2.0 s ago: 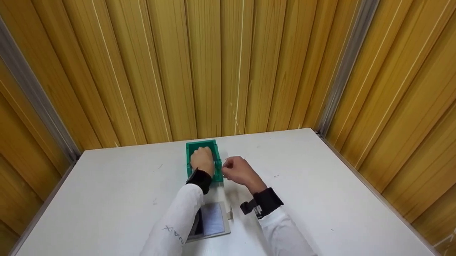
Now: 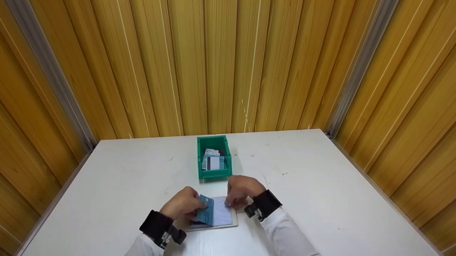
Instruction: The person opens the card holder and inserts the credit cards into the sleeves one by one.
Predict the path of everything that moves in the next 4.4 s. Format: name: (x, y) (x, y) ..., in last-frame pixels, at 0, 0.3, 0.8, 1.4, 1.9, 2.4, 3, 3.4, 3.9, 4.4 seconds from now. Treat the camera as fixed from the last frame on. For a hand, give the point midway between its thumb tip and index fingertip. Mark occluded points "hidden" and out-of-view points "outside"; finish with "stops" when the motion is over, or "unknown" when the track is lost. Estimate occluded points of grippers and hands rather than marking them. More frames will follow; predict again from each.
teal credit card: hidden (206, 211) (208, 209) (211, 210) (213, 209) (213, 209) (216, 209) (215, 209) (219, 208) (221, 208)

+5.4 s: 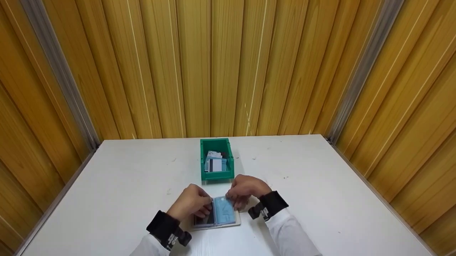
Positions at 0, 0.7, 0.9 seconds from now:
right hand: (233, 202) (235, 176) unknown

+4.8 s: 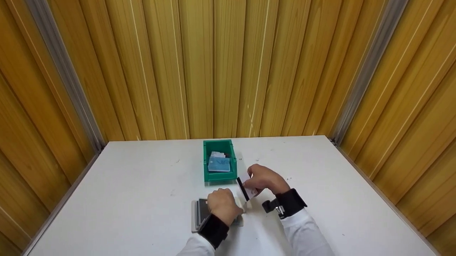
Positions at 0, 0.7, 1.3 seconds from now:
left hand: (238, 210) (222, 202) unknown

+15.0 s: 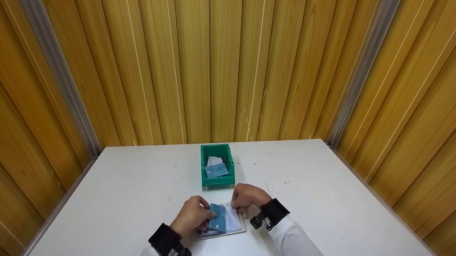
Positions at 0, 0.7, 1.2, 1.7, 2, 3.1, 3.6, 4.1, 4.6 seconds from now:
teal credit card: (217, 218) (218, 217) (217, 217) (223, 218) (222, 218) (228, 217) stops
left hand: (216, 215) (215, 214) (215, 215) (218, 215) (218, 215) (223, 217) (223, 219) (225, 221) (227, 222)

